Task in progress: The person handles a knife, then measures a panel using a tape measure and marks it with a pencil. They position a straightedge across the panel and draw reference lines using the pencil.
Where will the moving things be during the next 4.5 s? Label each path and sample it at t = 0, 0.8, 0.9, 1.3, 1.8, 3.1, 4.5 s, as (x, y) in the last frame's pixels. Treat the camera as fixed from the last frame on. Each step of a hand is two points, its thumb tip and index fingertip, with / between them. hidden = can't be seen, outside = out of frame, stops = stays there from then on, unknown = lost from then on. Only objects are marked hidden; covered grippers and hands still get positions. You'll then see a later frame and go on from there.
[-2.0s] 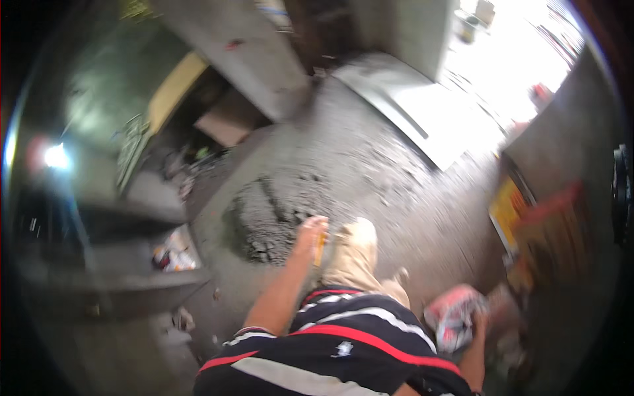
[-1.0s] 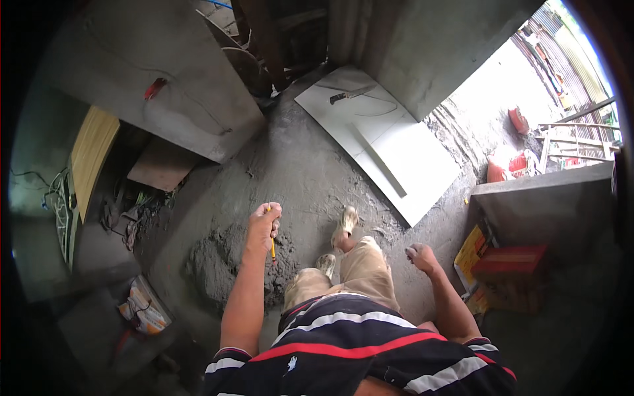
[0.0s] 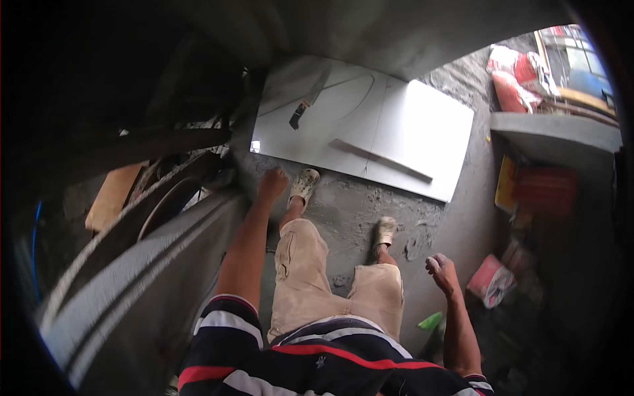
large knife with black and orange handle: (308, 101) (300, 85) (305, 97) (315, 134) (446, 243) (496, 388) (515, 380)
yellow pencil: hidden hidden hidden hidden hidden (473, 395) (492, 391)
left hand: (283, 178)/(282, 172) (284, 124)/(283, 117) (293, 131)/(288, 129) (288, 153)/(282, 155) (361, 273)/(362, 265) (485, 392)/(489, 377) (501, 394)/(504, 374)
right hand: (430, 258)/(429, 265) (371, 295)/(371, 299) (377, 292)/(376, 297) (379, 266)/(376, 266) (418, 245)/(402, 240) outside/(480, 390) (491, 395)/(498, 385)

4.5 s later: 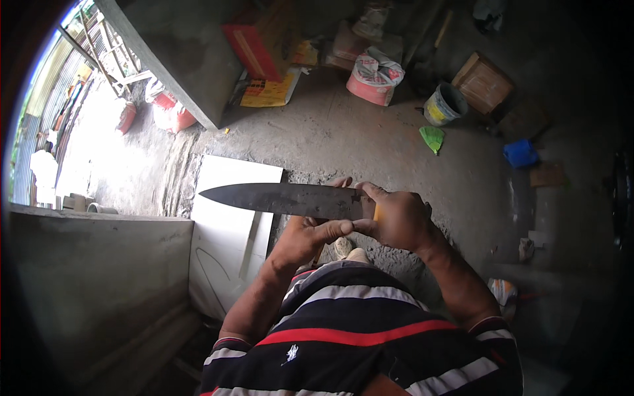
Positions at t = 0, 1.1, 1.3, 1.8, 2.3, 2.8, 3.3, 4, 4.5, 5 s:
large knife with black and orange handle: (307, 201) (500, 252) (500, 275) (498, 318) (498, 321) (487, 349) (465, 370) (429, 386) outside (389, 373)
yellow pencil: (319, 251) hidden hidden hidden hidden hidden (461, 365) (436, 371) (415, 374) (401, 355)
left hand: (348, 212)/(341, 182) (506, 298)/(512, 279) (502, 308)/(510, 293) (493, 339)/(492, 334) (490, 340)/(490, 343) (475, 360)/(471, 358) (457, 387)/(447, 387) (422, 392)/(414, 395) (407, 386)/(390, 392) (379, 369)/(361, 379)
right hand: (353, 228)/(366, 184) (488, 304)/(500, 298) (483, 315)/(487, 315) (476, 341)/(470, 352) (480, 341)/(468, 350) (465, 362)/(457, 369) (443, 382)/(430, 389) (412, 383)/(393, 389) (387, 383)/(370, 381) (370, 357)/(349, 356)

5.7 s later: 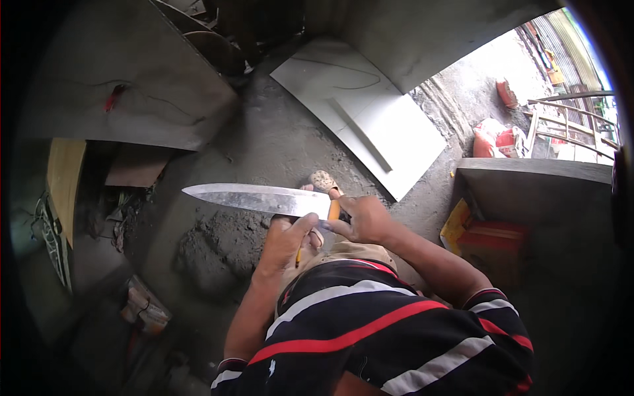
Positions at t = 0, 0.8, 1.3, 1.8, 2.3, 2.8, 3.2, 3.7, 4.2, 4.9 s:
large knife with black and orange handle: (275, 201) (260, 215) (308, 130) (259, 216) (249, 209) (246, 187) (238, 221) (237, 210) (263, 129) hidden
yellow pencil: (299, 249) (296, 241) (294, 235) (289, 264) (278, 271) (270, 246) (271, 262) (264, 248) (257, 232) hidden
left hand: (316, 218)/(308, 193) (310, 232)/(296, 203) (303, 215)/(301, 192) (307, 233)/(293, 196) (293, 225)/(286, 200) (281, 228)/(280, 200) (286, 234)/(275, 195) (281, 224)/(271, 194) (258, 210)/(261, 188) (282, 234)/(269, 197)
right hand: (327, 227)/(343, 213) (320, 240)/(337, 221) (342, 188)/(353, 185) (320, 237)/(334, 216) (308, 234)/(327, 216) (305, 217)/(321, 199) (299, 238)/(316, 217) (295, 232)/(312, 211) (297, 194)/(315, 188) unknown

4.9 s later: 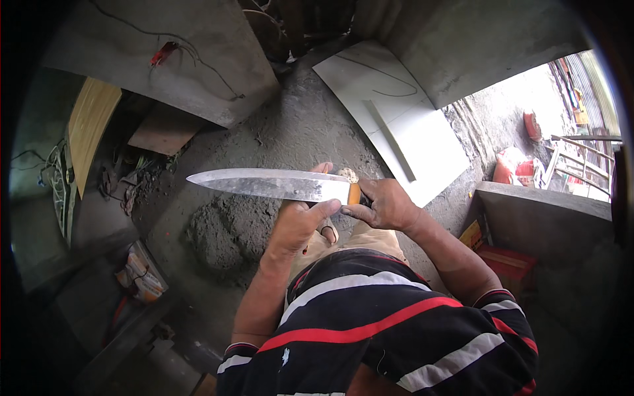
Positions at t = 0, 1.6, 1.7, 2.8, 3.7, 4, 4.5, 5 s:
large knife with black and orange handle: hidden (286, 178) (285, 177) (285, 179) (306, 136) (289, 181) (296, 176) (297, 183)
yellow pencil: hidden hidden hidden hidden (317, 206) (315, 228) hidden hidden
left hand: (336, 204)/(325, 169) (334, 193)/(322, 163) (333, 192)/(321, 163) (331, 196)/(321, 164) (330, 185)/(330, 161) (339, 197)/(327, 162) stops

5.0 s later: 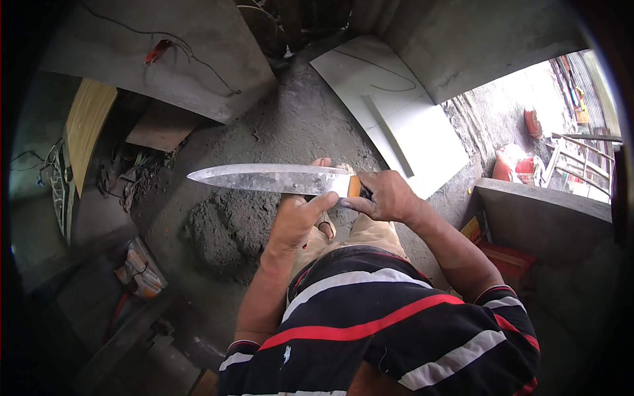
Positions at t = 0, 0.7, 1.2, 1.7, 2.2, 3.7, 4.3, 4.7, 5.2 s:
large knife with black and orange handle: (287, 179) (315, 147) (283, 186) (281, 182) (285, 178) (346, 165) (361, 170) (335, 126) (310, 87)
yellow pencil: hidden (314, 212) (273, 243) (262, 253) hidden (299, 263) (268, 274) (271, 297) (235, 242)
left hand: (334, 194)/(320, 163) (322, 185)/(325, 169) (283, 220)/(278, 176) (272, 220)/(268, 185) (279, 203)/(274, 179) (290, 247)/(295, 249) (259, 256)/(261, 256) (260, 281)/(264, 284) (235, 219)/(235, 217)
right hand: (345, 205)/(361, 187) (338, 190)/(356, 177) (308, 216)/(323, 197) (295, 225)/(309, 203) (297, 208)/(314, 191) (344, 169)/(350, 162) (344, 168)/(348, 171) (321, 141)/(334, 144) (406, 230)/(412, 224)

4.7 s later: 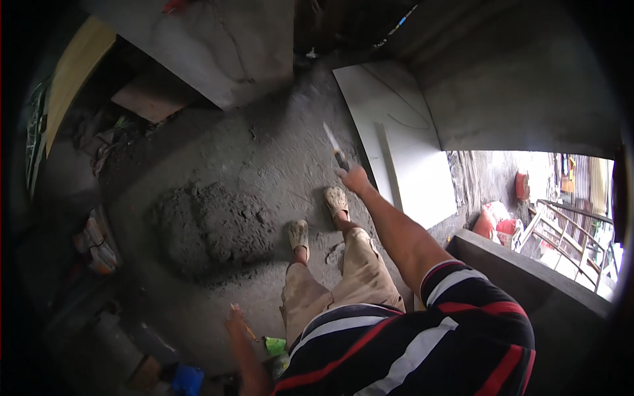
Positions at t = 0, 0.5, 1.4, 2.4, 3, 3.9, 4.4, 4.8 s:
large knife with black and orange handle: (336, 148) (322, 100) (322, 100) (322, 100) (322, 100) hidden hidden hidden
yellow pencil: (246, 326) (216, 267) (486, 297) (536, 257) (517, 229) (550, 136) (548, 140) (544, 171)
left hand: (235, 307)/(238, 310) (220, 243)/(220, 238) (498, 272)/(495, 269) unknown
right hand: (333, 173)/(343, 178) (397, 282)/(403, 276) (485, 306)/(482, 301) (535, 262)/(532, 260) (518, 231)/(516, 234) (550, 137)/(546, 136) (548, 141)/(547, 143) (545, 171)/(544, 173)

